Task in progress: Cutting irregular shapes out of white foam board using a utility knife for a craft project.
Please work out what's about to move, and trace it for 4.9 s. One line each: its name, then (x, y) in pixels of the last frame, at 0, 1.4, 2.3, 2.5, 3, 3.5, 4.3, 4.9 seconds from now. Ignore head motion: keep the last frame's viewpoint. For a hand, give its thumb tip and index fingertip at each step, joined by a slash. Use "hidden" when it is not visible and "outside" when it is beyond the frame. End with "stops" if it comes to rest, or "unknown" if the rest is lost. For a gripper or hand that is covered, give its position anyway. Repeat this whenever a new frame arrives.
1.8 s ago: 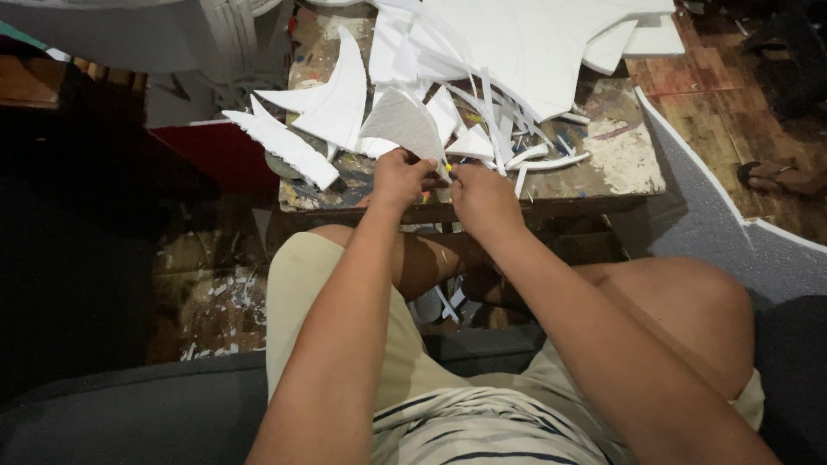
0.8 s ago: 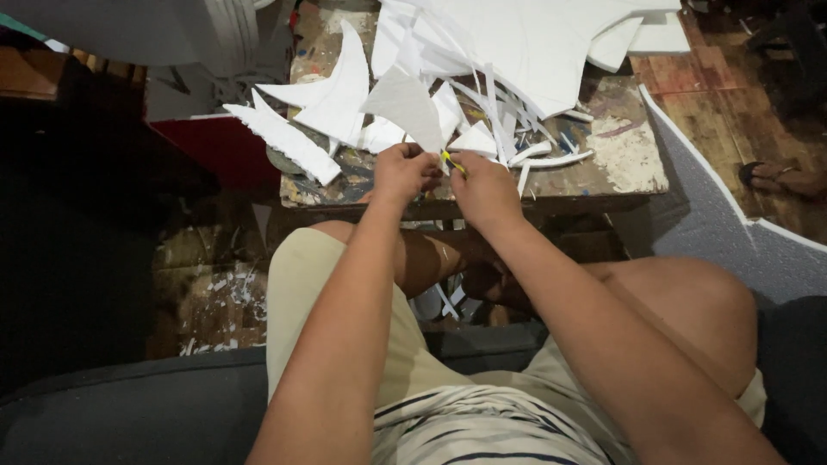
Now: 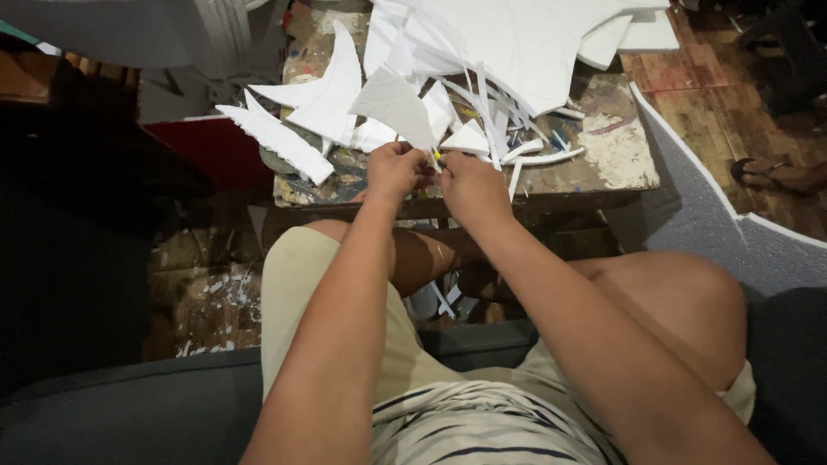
small curved triangular white foam piece: (395, 106) (393, 108) (391, 109) (390, 109) (390, 111) (389, 112) (389, 120) (418, 103)
yellow utility knife: (438, 158) (442, 167) (448, 179) (447, 179) (445, 174) (444, 171) (448, 179) (488, 133)
left hand: (429, 158)/(427, 158) (424, 156)/(424, 158) (425, 152)/(422, 156) (426, 153)/(422, 157) (427, 152)/(423, 158) (427, 152)/(422, 158) (421, 150)/(411, 149) (434, 162)/(428, 159)
right hand: (450, 169)/(444, 169) (453, 181)/(446, 177) (458, 192)/(453, 183) (456, 195)/(453, 187) (453, 190)/(450, 184) (451, 184)/(445, 175) (453, 196)/(450, 181) (491, 167)/(472, 155)

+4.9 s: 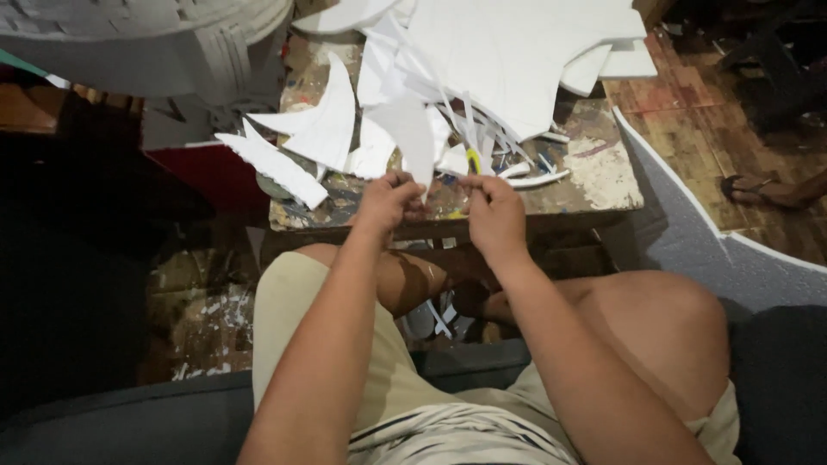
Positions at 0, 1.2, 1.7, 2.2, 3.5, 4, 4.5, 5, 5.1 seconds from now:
small curved triangular white foam piece: (407, 132) (394, 165) stops
yellow utility knife: (473, 160) (460, 178) (453, 178) (450, 196) (439, 189) stops
left hand: (424, 187)/(418, 184) (414, 176)/(402, 174) (412, 173)/(406, 170) (409, 162)/(404, 162) stops
right hand: (477, 192)/(458, 181) (465, 200)/(469, 155) (467, 194)/(464, 184) (444, 204)/(444, 184) (445, 198)/(436, 178) stops

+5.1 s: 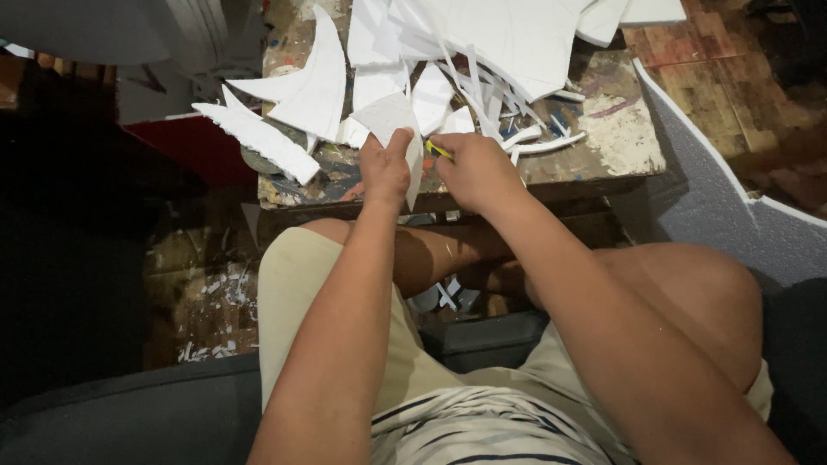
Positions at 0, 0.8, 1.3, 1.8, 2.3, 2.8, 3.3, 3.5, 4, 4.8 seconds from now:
yellow utility knife: (438, 150) (441, 158) (447, 163) (439, 153) (439, 158) (440, 164) (436, 156) (438, 156) (442, 167) (438, 169)
right hand: (444, 161)/(432, 144) (447, 170)/(436, 151) (455, 178)/(443, 160) (448, 166)/(434, 149) (447, 177)/(432, 160) (451, 180)/(437, 161) (445, 164)/(432, 148) (446, 165)/(434, 151) (453, 184)/(438, 164) (445, 176)/(435, 161)

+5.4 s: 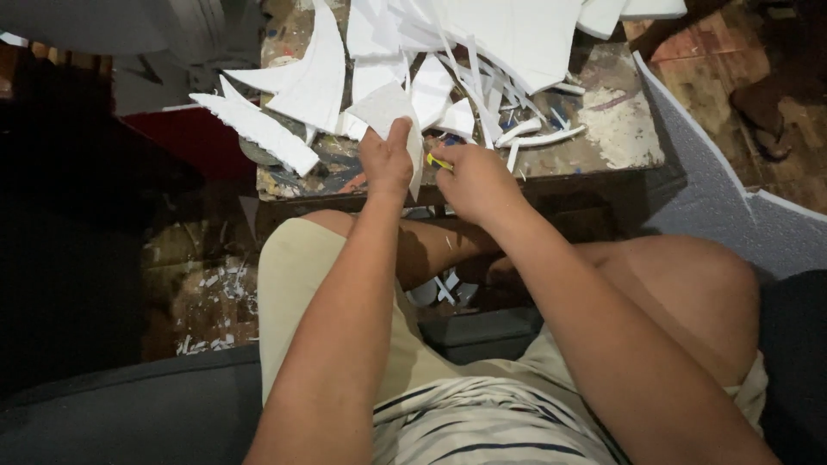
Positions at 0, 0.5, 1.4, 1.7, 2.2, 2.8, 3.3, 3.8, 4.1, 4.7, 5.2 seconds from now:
small curved triangular white foam piece: (393, 114) (392, 114) (390, 119) (387, 125) (393, 127) (444, 151) (430, 156) (412, 164) (415, 170) stops
yellow utility knife: (437, 161) (437, 165) (482, 142) (475, 153) (466, 162) (493, 141) (455, 156) (448, 183) (460, 184) (463, 185) (444, 201)
left hand: (405, 120)/(395, 122) (404, 121)/(395, 122) (415, 117)/(404, 120) (404, 128)/(404, 128) (403, 126)/(407, 130) (467, 161)/(452, 144) (453, 190)/(419, 122) (434, 187)/(405, 139) (428, 193)/(410, 144) (425, 191)/(410, 149) (421, 194)/(407, 148)
right hand: (447, 171)/(434, 155) (445, 173)/(430, 158) (494, 160)/(490, 140) (480, 166)/(481, 153) (470, 175)/(470, 158) (472, 139)/(472, 140) (441, 159)/(442, 164) (456, 185)/(447, 192) (464, 196)/(461, 182) (468, 197)/(463, 177) (444, 212)/(435, 195)

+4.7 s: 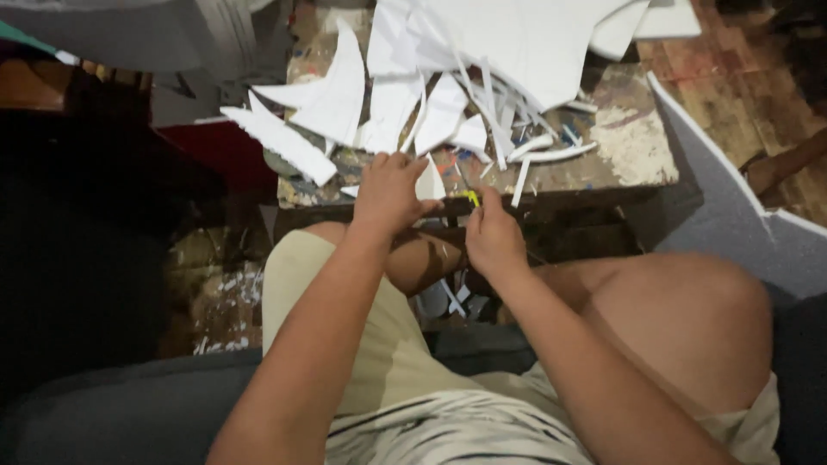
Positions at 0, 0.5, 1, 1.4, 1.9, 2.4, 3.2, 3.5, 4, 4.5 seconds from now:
yellow utility knife: (474, 199) (455, 214) (462, 205) (459, 205) (454, 208) stops
right hand: (479, 210)/(474, 191) (455, 225)/(447, 208) (467, 213)/(462, 198) (459, 216)/(458, 197) (457, 217)/(452, 197) stops

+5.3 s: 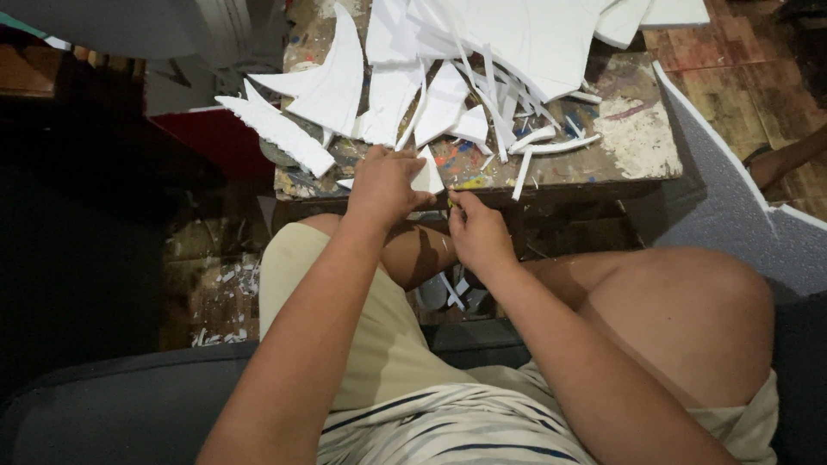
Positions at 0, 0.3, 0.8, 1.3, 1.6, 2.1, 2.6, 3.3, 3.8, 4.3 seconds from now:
small curved triangular white foam piece: (428, 177) (427, 177) (427, 177) (427, 177) (428, 176) (427, 176) (426, 173) (416, 153) (425, 156) (425, 157)
yellow utility knife: (452, 203) (452, 205) (450, 204) (449, 200) (448, 198) (455, 204) (462, 173) (466, 176) (464, 165) (457, 161)
left hand: (428, 196)/(423, 163) (429, 195)/(424, 162) (429, 196)/(424, 163) (429, 196)/(424, 163) (429, 197)/(424, 162) (430, 196)/(424, 164) (439, 189)/(426, 161) (439, 165)/(412, 131) (447, 170)/(421, 138) (447, 171)/(421, 139)
right hand: (455, 210)/(451, 196) (456, 215)/(450, 199) (454, 212)/(449, 198) (450, 208)/(448, 193) (451, 208)/(447, 192) (458, 211)/(453, 202) (468, 191)/(461, 157) (472, 178)/(466, 163) (473, 167)/(465, 153) (460, 160)/(457, 149)

